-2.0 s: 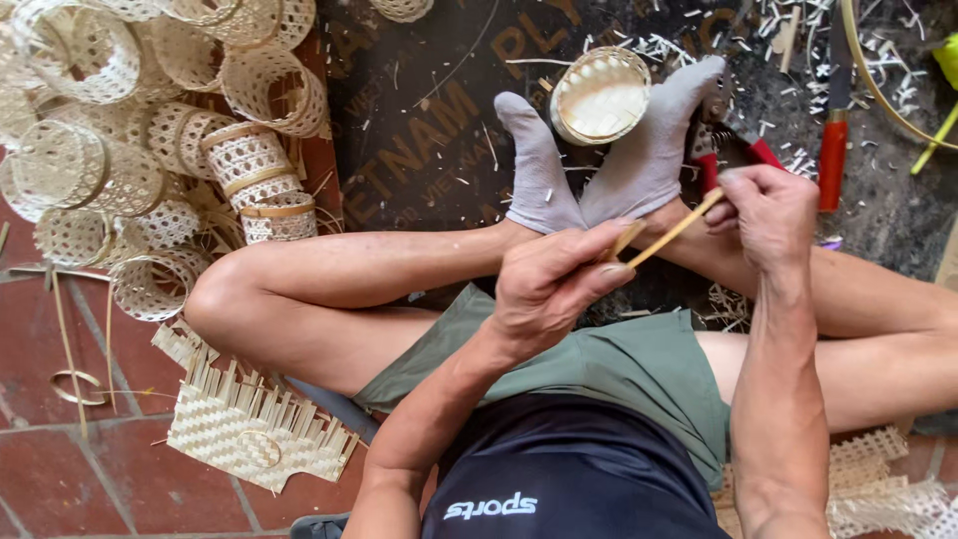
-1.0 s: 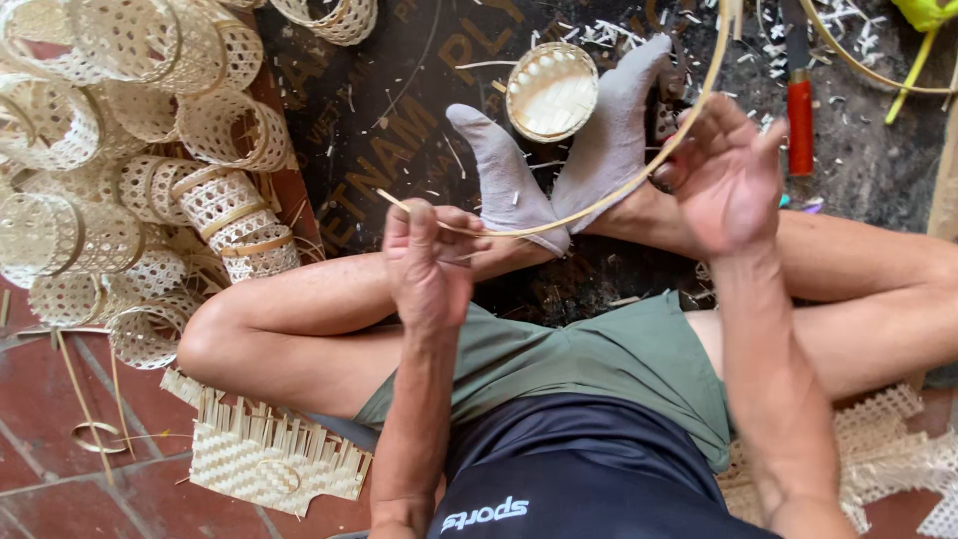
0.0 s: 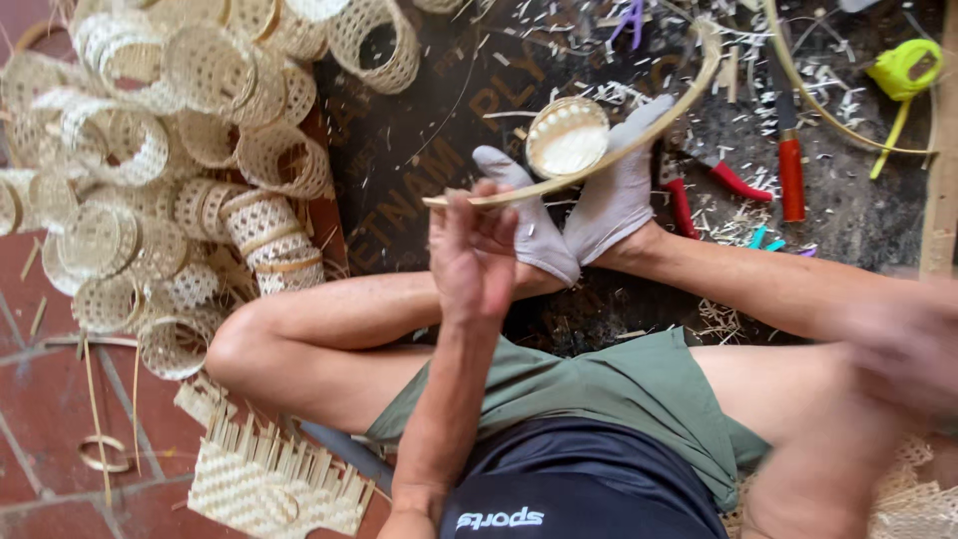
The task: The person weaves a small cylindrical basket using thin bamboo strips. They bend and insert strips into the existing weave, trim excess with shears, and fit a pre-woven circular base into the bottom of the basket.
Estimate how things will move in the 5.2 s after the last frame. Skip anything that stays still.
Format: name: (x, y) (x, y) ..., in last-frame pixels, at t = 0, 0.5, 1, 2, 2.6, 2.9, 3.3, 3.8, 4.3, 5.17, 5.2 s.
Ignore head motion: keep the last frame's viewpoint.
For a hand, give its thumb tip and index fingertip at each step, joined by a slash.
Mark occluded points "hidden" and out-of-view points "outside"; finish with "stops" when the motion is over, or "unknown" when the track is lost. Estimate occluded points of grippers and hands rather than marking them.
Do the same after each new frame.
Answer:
thin bamboo strip: (606, 160) (655, 229) (570, 203) (653, 395) (669, 362) (665, 297) (720, 207) (530, 250) (531, 245) (534, 291) (533, 301)
left hand: (451, 201)/(461, 198) (503, 277)/(508, 271) (402, 273)/(411, 266) (512, 245)/(505, 241) (500, 223)/(506, 228) (493, 202)/(504, 217) (513, 184)/(531, 191) (491, 228)/(484, 238) (456, 234)/(440, 258) (468, 223)/(460, 229) (471, 230)/(463, 235)
right hand: (640, 160)/(614, 155) (637, 292)/(615, 306) (692, 283)/(676, 317) (581, 319)/(558, 306) (599, 307)/(576, 294) (611, 266)/(597, 235) (633, 201)/(627, 193) (557, 237)/(552, 222) (551, 237)/(556, 233) (567, 286)/(567, 290) (555, 297)/(559, 297)

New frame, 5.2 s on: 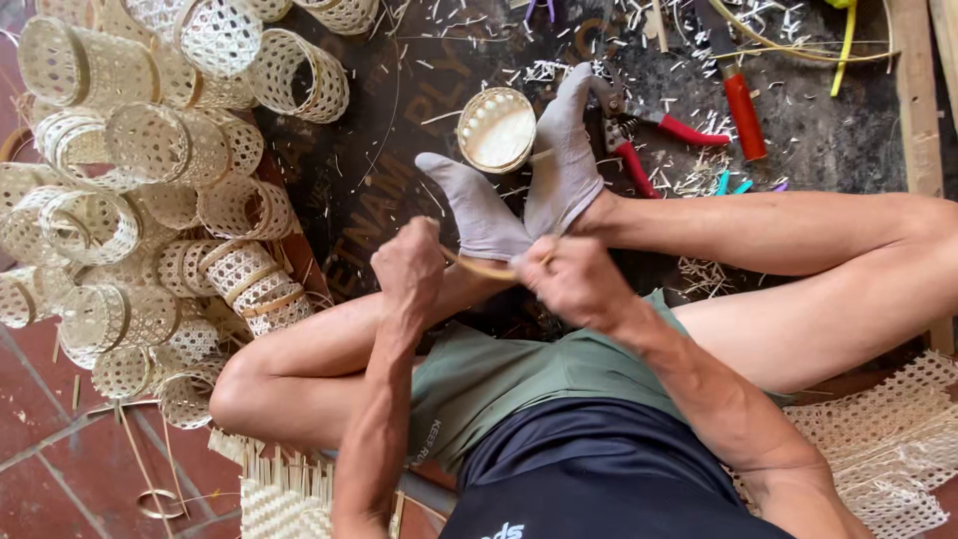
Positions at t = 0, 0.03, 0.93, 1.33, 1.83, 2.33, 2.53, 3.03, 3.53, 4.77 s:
thin bamboo strip: (501, 274) (503, 284) (567, 239) (464, 320) (441, 358) (379, 423) (370, 427) (556, 217) (572, 278) (552, 262)
red-handled pruning shears: (630, 129) (630, 129) (630, 129) (621, 113) (581, 154) (369, 272) (379, 276) (663, 111) (641, 101) (641, 101)
left hand: (427, 221)/(423, 229) (434, 228)/(428, 234) (413, 211)/(423, 207) (432, 194)/(443, 174) (408, 199)/(424, 197) (336, 283)/(350, 287) (331, 291)/(346, 299) (379, 179)/(387, 169) (472, 135)/(461, 116) (467, 124)/(456, 123)
right hand: (524, 263)/(528, 267) (513, 277)/(520, 276) (543, 230)/(540, 243) (620, 152)/(648, 75) (589, 174)/(571, 132) (399, 264)/(382, 238) (410, 262)/(408, 253) (653, 129)/(680, 62) (558, 272)/(548, 265) (555, 261)/(538, 255)

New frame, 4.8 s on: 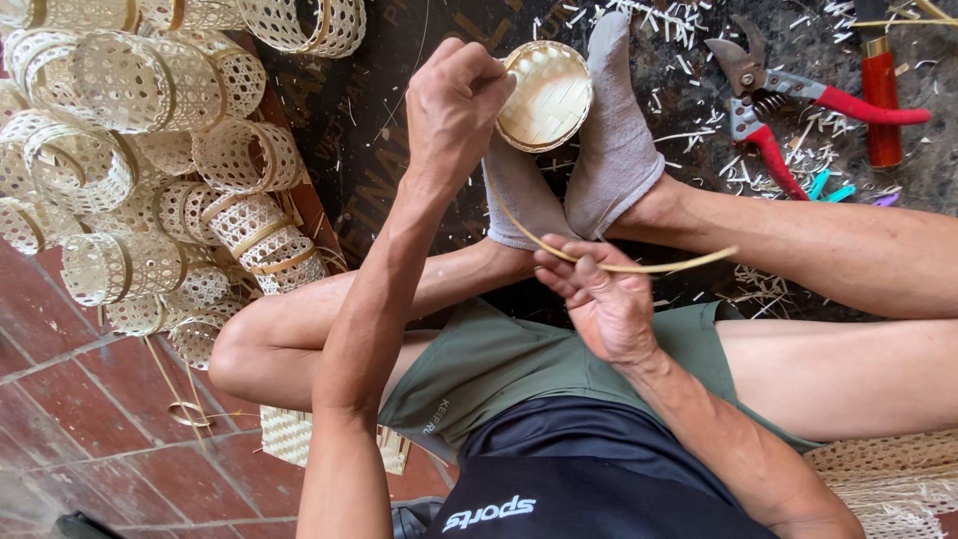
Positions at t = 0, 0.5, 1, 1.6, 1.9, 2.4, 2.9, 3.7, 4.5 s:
thin bamboo strip: (591, 264) (619, 190) (581, 120) (595, 104) (584, 119) (580, 133) (572, 147) (590, 141) (575, 150)
left hand: (510, 78)/(496, 76) (508, 69)/(503, 58) (523, 68)/(515, 60) (523, 79)/(518, 65) (496, 79)/(488, 51) (507, 78)/(504, 84) (514, 78)/(517, 43) (520, 99)/(523, 61) (521, 99)/(517, 82)
right hand: (595, 261)/(575, 248) (665, 167)/(681, 144) unknown

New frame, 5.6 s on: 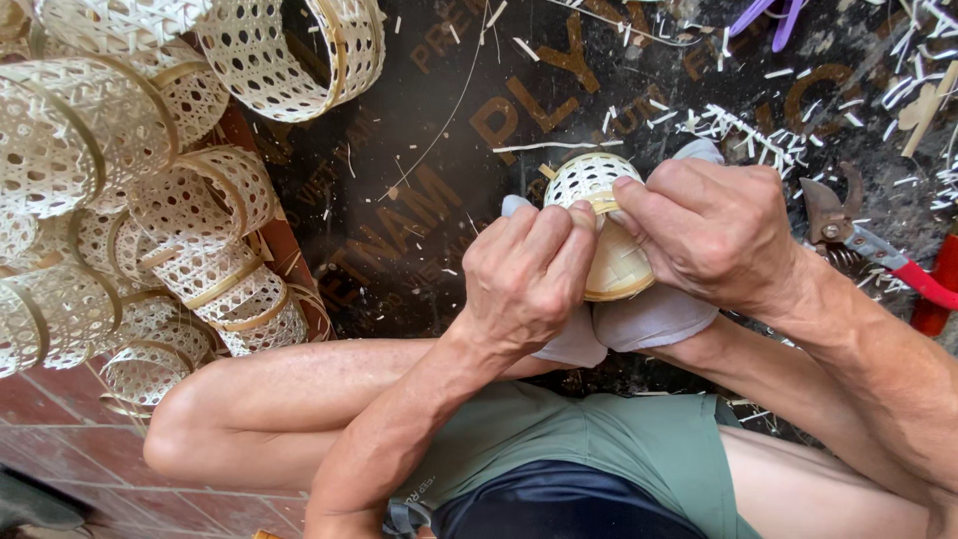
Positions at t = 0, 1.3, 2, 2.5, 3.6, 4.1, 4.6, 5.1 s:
thin bamboo strip: (621, 292) (613, 289) (620, 287) (600, 279) (666, 281) (692, 303) (669, 468) (637, 426)
small woven bamboo basket: (602, 225) (620, 269) (621, 265) (623, 254) (611, 252) stops
red-handled pruning shears: (853, 247) (853, 247) (832, 269) (633, 271) (902, 222) (884, 263) stops
left hand: (584, 222)/(583, 214) (583, 201)/(574, 220) (592, 201)/(579, 212) (601, 194)/(580, 201) (623, 227)/(599, 212) (558, 277)/(549, 230) (485, 494)/(511, 504) (534, 521)/(566, 510)
right hand: (627, 210)/(624, 188) (623, 191)/(626, 179) (785, 309)/(807, 287) (602, 312)/(610, 297) (814, 246)/(841, 224) (765, 282)/(816, 253) (836, 383)/(806, 354) outside/(716, 519)

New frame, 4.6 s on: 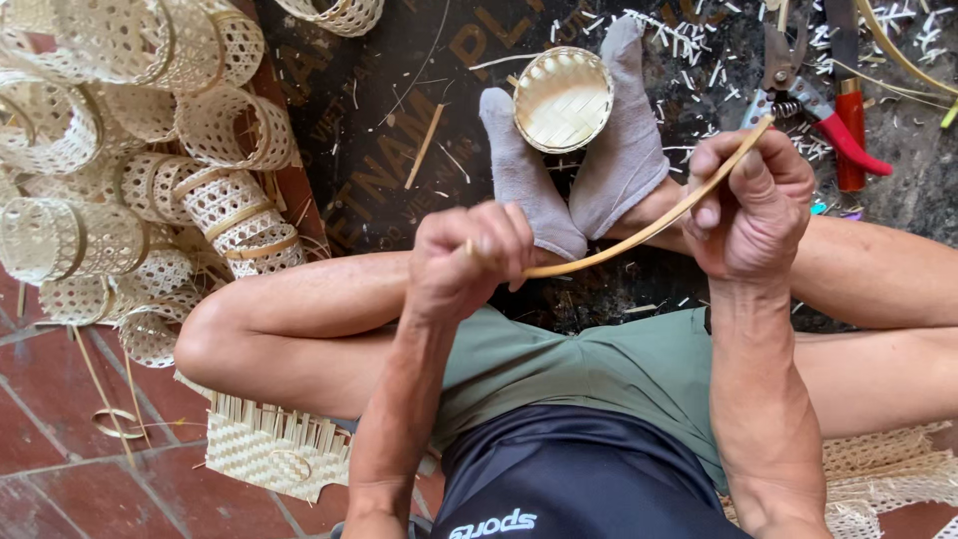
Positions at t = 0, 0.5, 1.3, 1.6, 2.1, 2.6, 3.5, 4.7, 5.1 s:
thin bamboo strip: (636, 240) (601, 199) (561, 57) (561, 56) (564, 58) (562, 55) (560, 63) stops
left hand: (477, 256)/(500, 251) (530, 339)/(556, 317) (543, 178)/(558, 147) (545, 178)/(558, 142) (539, 184)/(553, 146) (549, 157)/(559, 134) (541, 163)/(555, 137) (550, 153)/(558, 124) (547, 153)/(557, 133)
right hand: (760, 164)/(732, 150) (692, 295)/(681, 262) (607, 169)/(587, 143) (598, 166)/(582, 140) (573, 149)/(567, 121) (591, 149)/(582, 142) (589, 156)/(581, 144) (575, 145)/(591, 155) (576, 149)/(589, 152)

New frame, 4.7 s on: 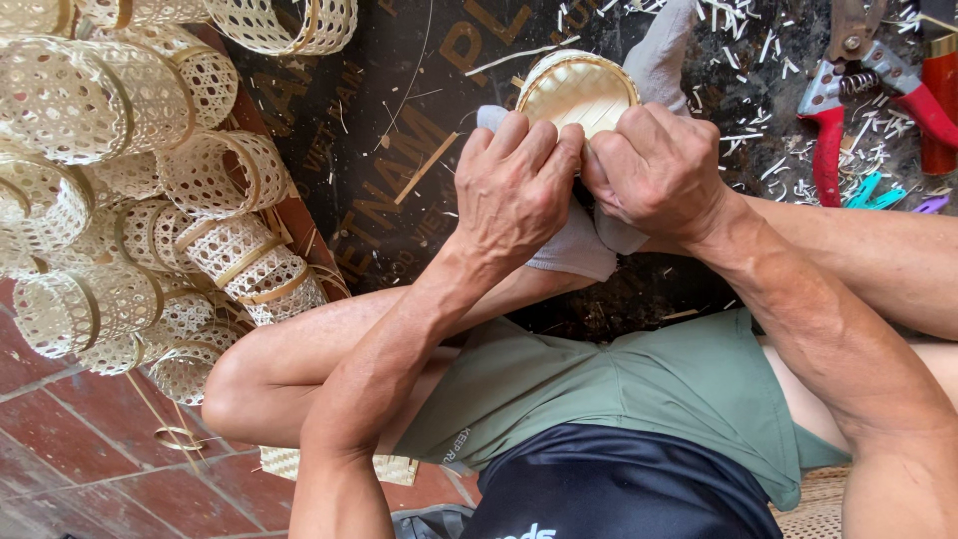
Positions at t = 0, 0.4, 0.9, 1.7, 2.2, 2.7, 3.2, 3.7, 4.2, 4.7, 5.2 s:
thin bamboo strip: (578, 58) (577, 56) (572, 55) (571, 58) (570, 52) (567, 51) (573, 47) (574, 44) (572, 37) (569, 48) outside
small woven bamboo basket: (578, 105) (578, 103) (574, 102) (573, 99) (575, 96) (574, 97) (581, 102) (579, 99) (580, 95) (578, 101) (555, 58)
left hand: (567, 159)/(575, 126) (564, 159)/(574, 136) (559, 160)/(575, 130) (559, 156)/(573, 137) (559, 163)/(567, 158) (552, 188)/(570, 153) (552, 199)/(577, 157) (562, 196)/(579, 152) (536, 156)/(540, 134) (558, 186)/(572, 149) (551, 127)/(548, 104)
right hand: (597, 143)/(617, 157) (599, 148)/(615, 153) (598, 145)/(617, 152) (592, 153)/(615, 158) (593, 164)/(612, 149) (609, 157)/(616, 143) (609, 161)/(614, 152) (600, 148)/(606, 145) (620, 146)/(627, 139) (608, 153)/(627, 151) (691, 63)/(697, 40)

